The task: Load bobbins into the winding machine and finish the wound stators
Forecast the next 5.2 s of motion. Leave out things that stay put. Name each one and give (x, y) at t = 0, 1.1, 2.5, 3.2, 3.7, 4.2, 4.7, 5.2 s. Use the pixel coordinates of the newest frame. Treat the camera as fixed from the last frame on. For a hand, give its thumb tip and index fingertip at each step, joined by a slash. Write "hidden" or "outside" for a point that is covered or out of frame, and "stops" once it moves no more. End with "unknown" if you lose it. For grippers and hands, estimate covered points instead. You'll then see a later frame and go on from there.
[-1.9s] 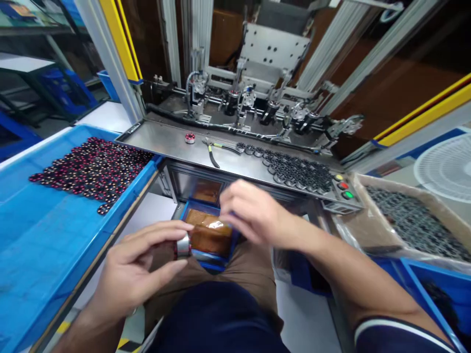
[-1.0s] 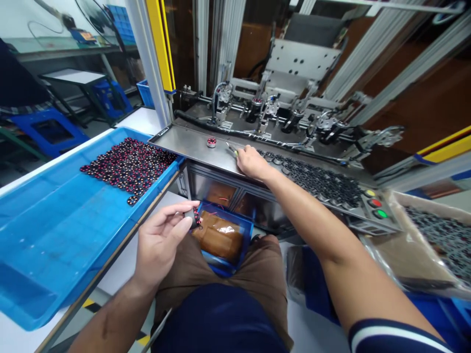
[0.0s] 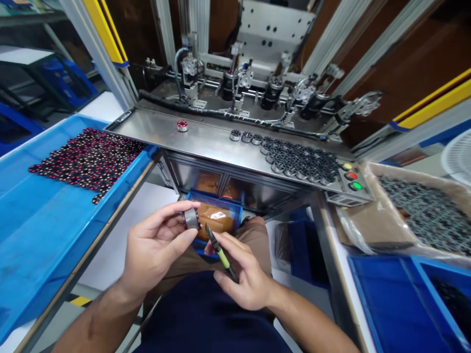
wound stator with red coils: (191, 219) (187, 225) (187, 231) (188, 235) (181, 236) (180, 239) (180, 238) (67, 237)
green-handled wire cutters: (219, 251) (212, 253) (228, 242) (219, 271) (211, 270) (209, 269) (212, 264) (205, 179)
left hand: (196, 228)/(194, 204) (185, 231)/(186, 219) (187, 237)/(178, 213) (179, 246)/(183, 231) (174, 247)/(170, 232) (172, 251)/(169, 235) (174, 248)/(171, 232) (66, 243)/(66, 223)
right hand: (218, 275)/(211, 233) (220, 275)/(204, 235) (232, 265)/(220, 226) (242, 309)/(211, 254) (238, 309)/(204, 254) (231, 306)/(197, 259) (227, 297)/(204, 274) (212, 196)/(202, 170)

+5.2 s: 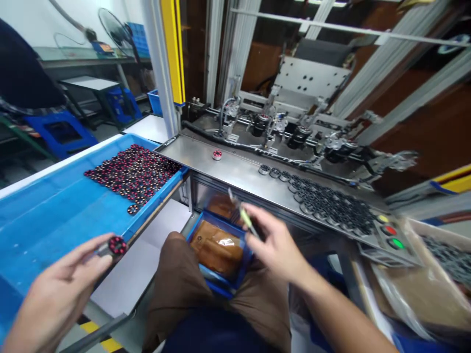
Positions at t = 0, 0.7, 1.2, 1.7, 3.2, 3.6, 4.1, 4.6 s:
wound stator with red coils: (116, 247) (123, 202) (122, 199) hidden hidden hidden hidden hidden
green-handled wire cutters: (244, 214) (232, 160) (232, 160) (233, 162) (240, 174) stops
wound stator with red coils: (217, 155) (217, 155) (217, 155) (217, 155) (250, 292) (243, 274) (244, 276) (243, 278)
left hand: (113, 253)/(118, 234) (128, 208)/(125, 199) (133, 211)/(124, 192) (219, 148)/(218, 144) (253, 315)/(260, 274) (252, 295)/(257, 252) (249, 300)/(255, 250) (249, 299)/(248, 250)
right hand: (247, 231)/(239, 204) (230, 164)/(235, 158) (231, 165)/(235, 162) (231, 167)/(237, 165) (298, 352)/(282, 319) (257, 339)/(240, 316) (273, 292)/(272, 301) (273, 327)/(272, 311)

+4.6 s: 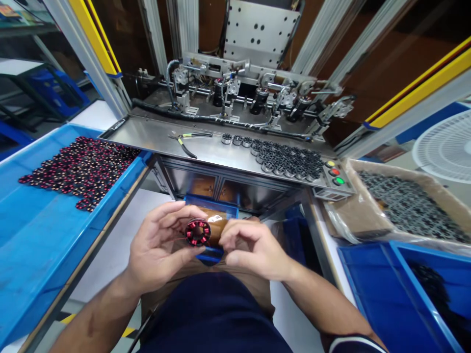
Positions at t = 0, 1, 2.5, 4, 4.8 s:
wound stator with red coils: (198, 233) (197, 235) (192, 236) (190, 241) (206, 245)
left hand: (201, 247)/(184, 203) (207, 247)/(199, 216) (204, 246)/(198, 221) (199, 249)/(196, 220) (215, 264)/(219, 228)
right hand: (220, 261)/(224, 251) (215, 243)/(222, 240) (218, 233)/(219, 220) (214, 258)/(210, 254) (223, 265)/(220, 261)

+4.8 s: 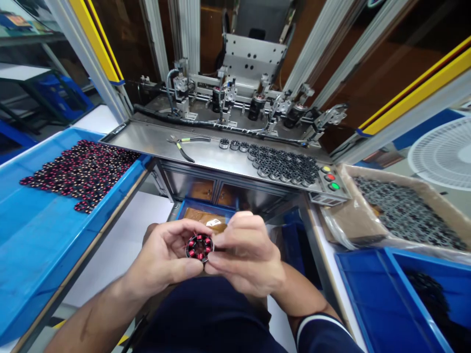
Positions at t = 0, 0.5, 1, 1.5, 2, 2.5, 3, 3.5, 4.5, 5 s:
wound stator with red coils: (199, 247) (196, 245) (200, 239) (199, 237) (204, 245) (204, 241) (202, 241) (204, 243) (200, 239) (206, 245)
left hand: (206, 265)/(211, 230) (207, 255)/(195, 231) (197, 258)/(206, 228) (180, 255)/(189, 232) (193, 269)/(203, 231) (209, 260)/(194, 228) (204, 257)/(187, 225) (199, 268)/(189, 227) (198, 253)/(203, 231) (199, 240)/(219, 249)
right hand: (213, 266)/(210, 262) (218, 250)/(212, 248) (217, 240)/(213, 245) (218, 228)/(215, 238) (217, 246)/(215, 247) (219, 230)/(219, 244) (214, 228)/(216, 242) (219, 238)/(217, 245) (214, 248)/(211, 245) (220, 244)/(216, 248)

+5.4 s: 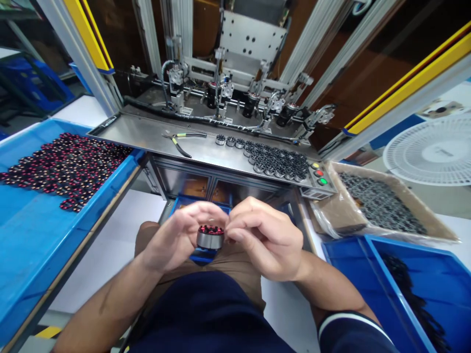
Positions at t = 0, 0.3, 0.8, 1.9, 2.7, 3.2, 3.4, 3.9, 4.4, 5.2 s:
green-handled wire cutters: (177, 138) (177, 138) (177, 138) (177, 138) (177, 138) (177, 138) (177, 138) (177, 138) (177, 138) (210, 174)
wound stator with red coils: (210, 236) (210, 225) (212, 240) (203, 212) (212, 227) (210, 228) (208, 230) (197, 240) (145, 211) (147, 211)
left hand: (188, 216)/(215, 227) (209, 244)/(220, 218) (209, 231)/(228, 242) (202, 226)/(200, 207) (212, 244)/(215, 212) (212, 244)/(215, 215) (208, 242)/(213, 215) (189, 253)/(207, 224) (148, 225)/(145, 201) (147, 214)/(147, 197)
right hand: (231, 231)/(227, 240) (237, 226)/(232, 234) (232, 236)/(231, 241) (210, 235)/(209, 239) (216, 241)/(220, 215) (220, 232)/(224, 239) (230, 229)/(234, 237) (213, 241)/(213, 244) (177, 156)/(181, 135) (211, 187)/(202, 173)

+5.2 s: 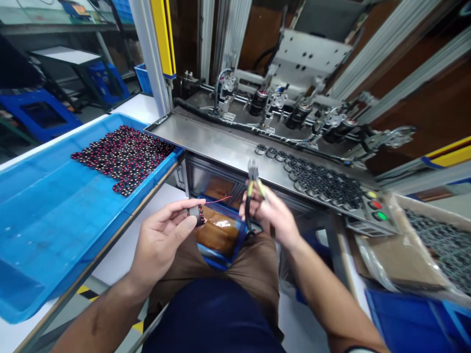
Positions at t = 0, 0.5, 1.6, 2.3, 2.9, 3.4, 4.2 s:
green-handled wire cutters: (254, 186) (254, 269) (248, 270) (250, 267) (248, 262) (264, 261) (260, 275)
wound stator with red coils: (196, 216) (235, 229) (234, 234) (233, 242) (234, 243) (224, 241) (225, 238)
left hand: (196, 218)/(197, 201) (239, 239)/(239, 214) (231, 241)/(237, 223) (229, 245)/(237, 233) (227, 250)/(238, 237) (221, 248)/(222, 229) (215, 252)/(225, 230)
right hand: (257, 202)/(246, 185) (248, 291)/(249, 247) (250, 289)/(244, 251) (252, 284)/(245, 247) (249, 282)/(244, 241) (267, 288)/(261, 244) (279, 325)/(255, 259)

